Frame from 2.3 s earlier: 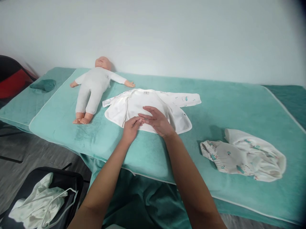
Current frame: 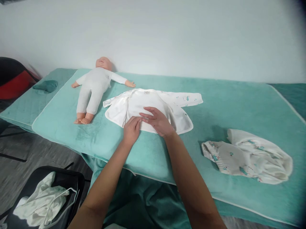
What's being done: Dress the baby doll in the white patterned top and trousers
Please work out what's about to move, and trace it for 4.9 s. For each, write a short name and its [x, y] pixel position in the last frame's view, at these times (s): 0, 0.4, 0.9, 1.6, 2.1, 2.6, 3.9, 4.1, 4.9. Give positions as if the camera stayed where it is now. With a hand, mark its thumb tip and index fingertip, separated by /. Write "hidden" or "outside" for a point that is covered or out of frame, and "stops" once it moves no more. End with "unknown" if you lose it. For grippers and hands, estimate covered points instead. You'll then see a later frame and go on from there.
baby doll: [97, 82] [97, 82] [97, 82] [96, 87] [99, 86] [134, 102] [148, 114] [146, 115] [149, 112]
white patterned baby top: [149, 106] [149, 106] [149, 106] [149, 106] [149, 106] [149, 106] [149, 106] [149, 106] [133, 113]
left hand: [140, 120]/[144, 119] [139, 121]/[144, 119] [139, 122]/[143, 122] [86, 94]/[88, 94] [81, 83]/[90, 84] [120, 107]/[128, 101] [136, 112]/[141, 113] [133, 110]/[139, 110] [115, 93]/[115, 95]
right hand: [144, 120]/[146, 110] [145, 120]/[146, 110] [144, 122]/[144, 112] [105, 72]/[113, 72] [98, 65]/[106, 70] unknown

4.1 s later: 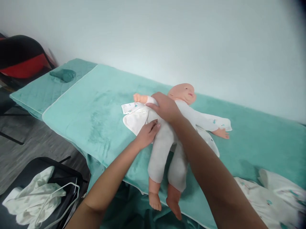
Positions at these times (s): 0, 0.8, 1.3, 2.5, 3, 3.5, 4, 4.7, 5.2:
baby doll: [172, 130] [175, 128] [174, 128] [174, 125] [166, 124] [167, 122] stops
white patterned baby top: [194, 130] [155, 122] [151, 119] [169, 116] [191, 135] [193, 133] [183, 122] stops
left hand: [159, 122]/[162, 123] [139, 98]/[137, 100] [158, 107]/[153, 111] [169, 100]/[165, 104] [170, 104]/[170, 106] [171, 112]/[172, 105] [163, 137]/[160, 137] [173, 130]/[174, 115] [188, 114]/[190, 105]
right hand: [146, 103]/[149, 102] [147, 104]/[153, 106] [156, 105]/[154, 105] [197, 115]/[196, 115] [184, 117]/[186, 111] [184, 116]/[185, 109] [183, 116]/[184, 110] [185, 116]/[184, 109] [185, 115]/[185, 112]

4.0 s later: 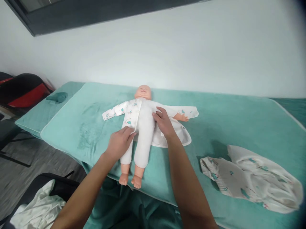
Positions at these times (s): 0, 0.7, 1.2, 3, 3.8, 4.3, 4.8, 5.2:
baby doll: [141, 121] [141, 120] [142, 120] [138, 119] [134, 118] [136, 118] [134, 122] [134, 122]
white patterned baby top: [143, 118] [146, 117] [146, 117] hidden [159, 121] [159, 119] [145, 112] [137, 116]
left hand: [134, 133]/[134, 134] [142, 126]/[142, 114] [154, 111]/[156, 104] [159, 107]/[166, 106] [155, 106]/[158, 106] [160, 107]/[162, 99] [144, 95]/[145, 96] [136, 112]/[139, 108]

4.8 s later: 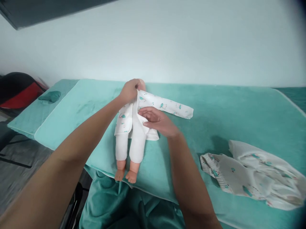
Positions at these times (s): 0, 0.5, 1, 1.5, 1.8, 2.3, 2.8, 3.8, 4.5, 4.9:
white patterned baby top: [139, 110] [132, 115] [124, 117] stops
white patterned baby trousers: [255, 174] [255, 174] [255, 174] [255, 174] [255, 174] [248, 170] [174, 189] [83, 199] [89, 187] [102, 182]
left hand: [140, 90]/[140, 92] [132, 110]/[134, 105] [105, 113]/[106, 104] [104, 117]/[105, 105] [112, 134]/[114, 127] [131, 169]/[134, 161] [128, 167]/[130, 152] [49, 164]/[59, 154] [75, 161]/[96, 159] [97, 159]/[98, 157]
right hand: [145, 123]/[141, 111] [144, 119]/[142, 118] [158, 129]/[159, 129] [161, 149]/[160, 145] [174, 171]/[176, 165] [210, 174]/[211, 168] [152, 185]/[159, 182] [77, 185]/[84, 174] [77, 182]/[95, 171] [98, 161]/[105, 156]

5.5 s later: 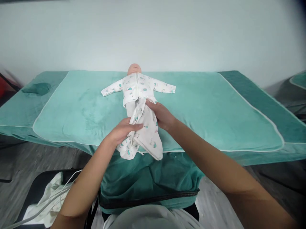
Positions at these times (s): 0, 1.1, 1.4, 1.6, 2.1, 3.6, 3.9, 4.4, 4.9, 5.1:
white patterned baby trousers: [141, 130] [139, 131] [141, 124] [140, 118] [138, 116] [137, 108] [138, 108] [142, 116] [142, 128] [142, 128]
left hand: [141, 122]/[144, 120] [142, 120]/[143, 118] [144, 114]/[144, 109] [141, 103]/[143, 99] [136, 102]/[134, 102] [133, 96]/[133, 99] [134, 99]/[134, 105] [134, 111]/[133, 113] [132, 131]/[130, 133] [131, 129]/[131, 131]
right hand: [145, 100]/[138, 105] [149, 116]/[147, 118] [154, 108]/[151, 108] [154, 103]/[150, 103] [150, 105]/[149, 102] [137, 107]/[133, 104] [137, 104]/[131, 102] [135, 115]/[136, 115] [134, 123]/[134, 121] [134, 122]/[135, 121]

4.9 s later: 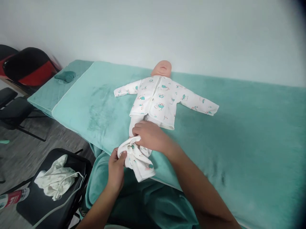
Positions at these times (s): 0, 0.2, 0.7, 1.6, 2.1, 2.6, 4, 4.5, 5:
white patterned baby trousers: [137, 156] [138, 156] [135, 147] [127, 137] [133, 140] [133, 132] [135, 131] [135, 127] [133, 129]
left hand: [127, 151]/[127, 151] [128, 149]/[128, 148] [129, 135]/[129, 133] [125, 122]/[126, 124] [126, 141]/[131, 131] [128, 117]/[128, 114] [122, 132]/[125, 137] [124, 128]/[125, 129] [120, 122]/[121, 121]
right hand: [135, 140]/[136, 139] [136, 138]/[137, 137] [138, 130]/[138, 131] [139, 128]/[141, 127] [141, 125]/[143, 123] [141, 126]/[142, 122] [140, 124]/[139, 123] [140, 121]/[139, 121] [138, 125]/[141, 121]

